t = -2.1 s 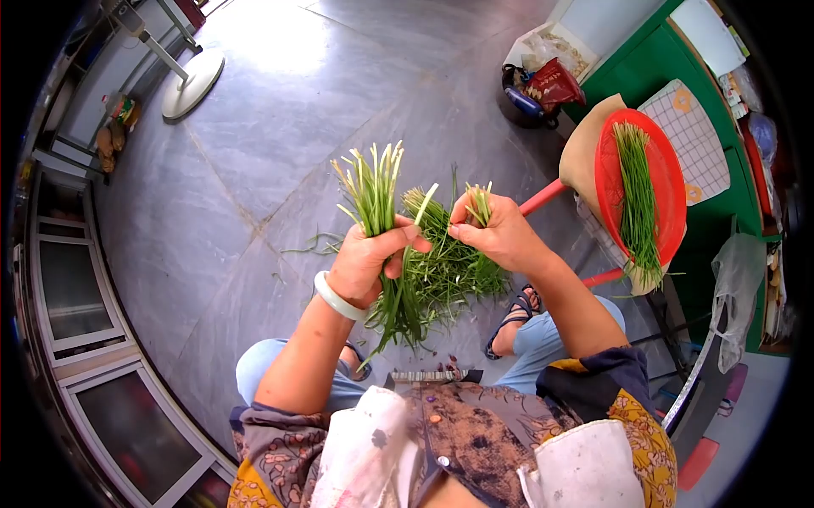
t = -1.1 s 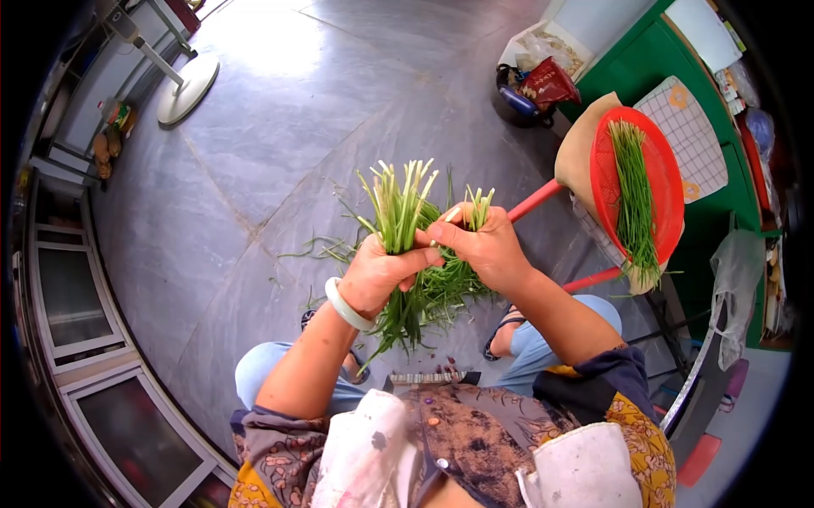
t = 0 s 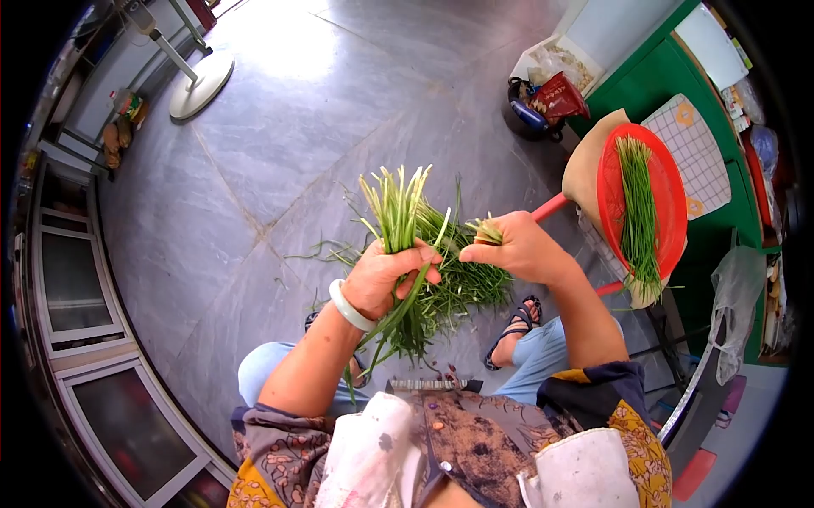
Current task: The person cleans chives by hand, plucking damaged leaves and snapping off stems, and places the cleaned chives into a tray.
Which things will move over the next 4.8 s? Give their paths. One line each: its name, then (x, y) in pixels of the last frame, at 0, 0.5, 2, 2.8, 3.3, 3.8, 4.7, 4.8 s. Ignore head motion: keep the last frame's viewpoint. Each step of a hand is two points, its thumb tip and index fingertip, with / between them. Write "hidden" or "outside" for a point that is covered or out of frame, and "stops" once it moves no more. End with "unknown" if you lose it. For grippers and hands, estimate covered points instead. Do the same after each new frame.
large bunch of untrimmed chives: (401, 257) (411, 255) (378, 237) (406, 253) (407, 253) (392, 253) (409, 257) (408, 257)
small bunch of cleaned chives: (488, 244) (498, 231) (514, 228) (485, 236) stops
left hand: (428, 249)/(434, 254) (433, 239)/(449, 242) (410, 231)/(415, 226) (439, 244)/(442, 241) (441, 249)/(441, 248) (418, 243)/(423, 245) (436, 246)/(445, 249) (433, 254)/(441, 257)
right hand: (471, 252)/(482, 256) (492, 190)/(481, 215) (498, 192)/(494, 197) (452, 229)/(452, 236) (464, 217)/(469, 224) (466, 230)/(466, 233) (453, 235)/(447, 244) (454, 236)/(447, 246)

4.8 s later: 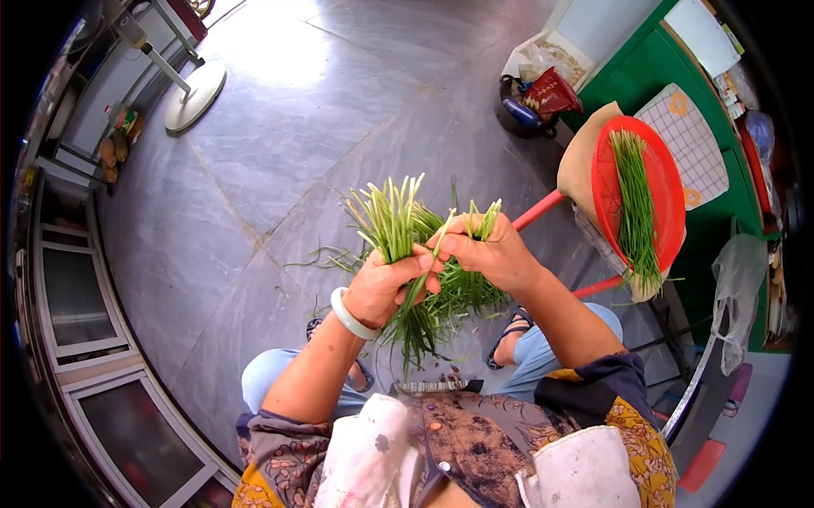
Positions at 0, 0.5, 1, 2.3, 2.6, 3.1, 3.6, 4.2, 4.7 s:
large bunch of untrimmed chives: (399, 263) (397, 262) (391, 260) (401, 263) (415, 269) (415, 276) (412, 278) (402, 267) (379, 264)
small bunch of cleaned chives: (481, 239) (494, 224) (480, 236) (464, 251) (495, 219) (537, 201) (538, 204) (557, 193) (589, 186)
left hand: (424, 259)/(432, 261) (423, 254)/(432, 259) (425, 257)/(424, 256) (426, 242)/(433, 251) (445, 266)/(450, 268) (443, 275)/(452, 280) (430, 286)/(450, 277) (422, 263)/(435, 256) (410, 244)/(412, 241)
right hand: (444, 240)/(438, 250) (463, 209)/(465, 219) (458, 244)/(473, 246) (434, 236)/(424, 246) (527, 158)/(515, 167) (602, 140)/(591, 144) (611, 137)/(599, 143) (634, 139)/(620, 144) (668, 155)/(661, 156)

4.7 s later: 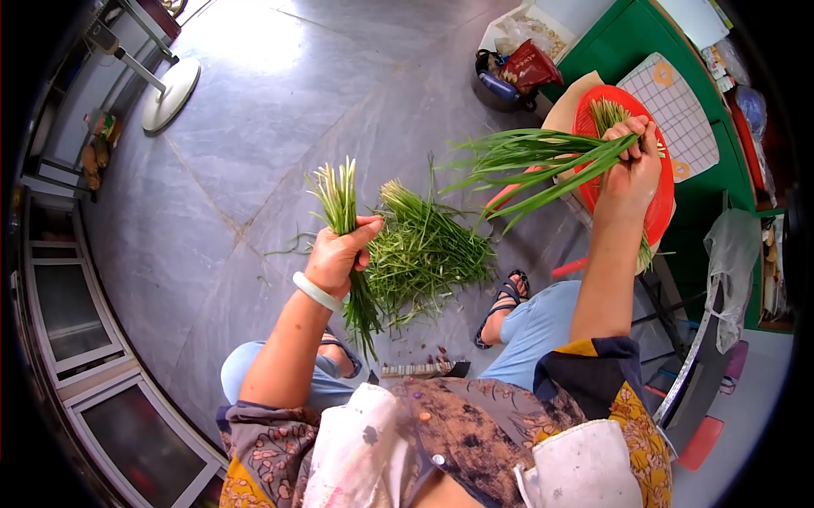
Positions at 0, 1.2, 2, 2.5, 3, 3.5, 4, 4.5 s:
large bunch of untrimmed chives: (346, 246) (374, 234) (371, 236) (363, 238) (360, 235) (368, 237) (382, 239) (351, 234)
small bunch of cleaned chives: (566, 155) (529, 180) (521, 186) (523, 198) (523, 208) (512, 217) (510, 213) (519, 186)
left hand: (376, 225)/(379, 221) (410, 228)/(416, 220) (404, 227)/(410, 228) (384, 219)/(389, 220) (386, 219)/(391, 215) (404, 232)/(407, 219) (413, 244)/(415, 245) (383, 226)/(385, 225)
right hand: (652, 121)/(644, 122) (617, 102)/(615, 110) (611, 101)/(606, 107) (627, 105)/(622, 127) (640, 110)/(636, 134) (623, 110)/(617, 135) (613, 106)/(607, 130) (536, 127)/(516, 160)

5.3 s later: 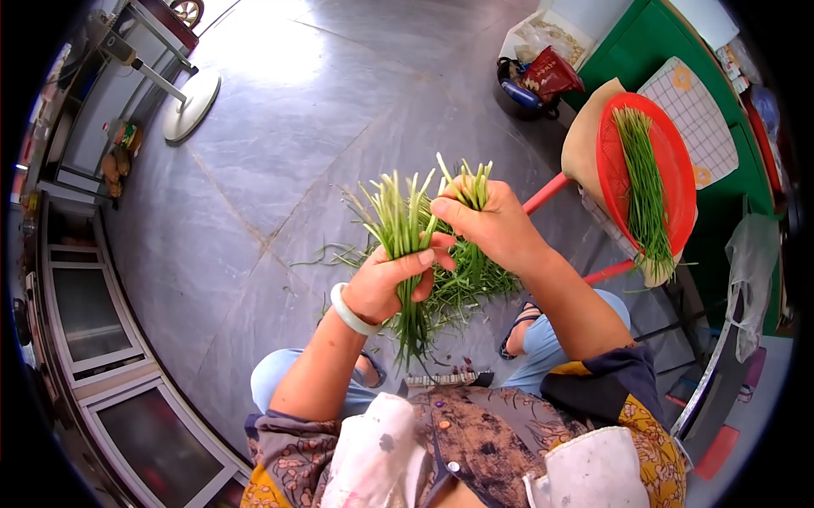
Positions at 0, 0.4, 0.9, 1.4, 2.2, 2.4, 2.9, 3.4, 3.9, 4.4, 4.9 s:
large bunch of untrimmed chives: (406, 260) (401, 257) (353, 241) (389, 254) (376, 253) (377, 255) (392, 260) (387, 262) (382, 260) (407, 264) (413, 275)
small bunch of cleaned chives: (474, 216) (481, 214) (502, 214) (465, 231) (478, 222) (475, 228) (471, 234) (482, 224) (475, 236) (476, 232) (527, 197)
left hand: (427, 254)/(447, 240) (413, 236)/(435, 230) (381, 229)/(383, 226) (424, 248)/(418, 239) (403, 240)/(403, 235) (407, 244)/(409, 238) (422, 254)/(426, 250) (415, 254)/(421, 259) (405, 240)/(416, 247) (434, 252)/(438, 244) (440, 266)/(452, 277)
right hand: (440, 205)/(449, 218) (450, 193)/(450, 199) (472, 190)/(473, 200) (432, 225)/(432, 220) (457, 223)/(459, 221) (438, 234)/(436, 227) (432, 239)/(424, 241) (449, 224)/(445, 231) (453, 244)/(454, 238) (479, 168)/(466, 184) (595, 119)/(582, 122)

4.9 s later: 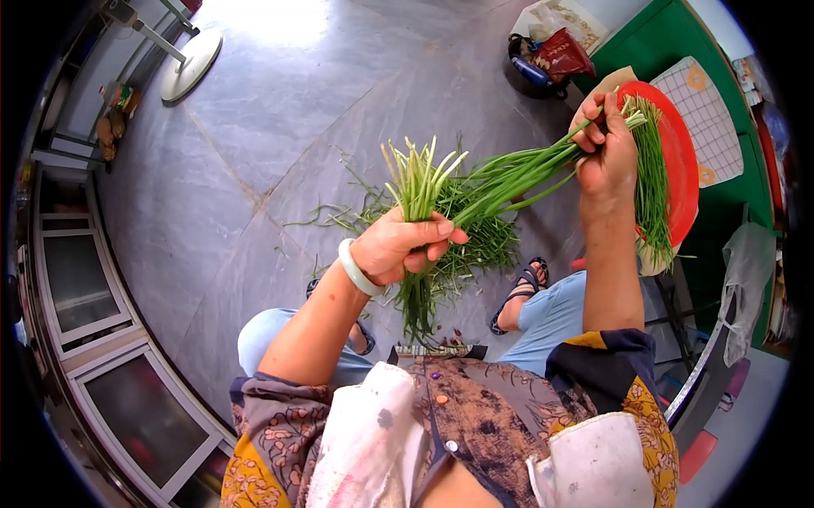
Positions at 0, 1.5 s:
right hand: (613, 96)/(599, 97) (634, 96)/(619, 94)

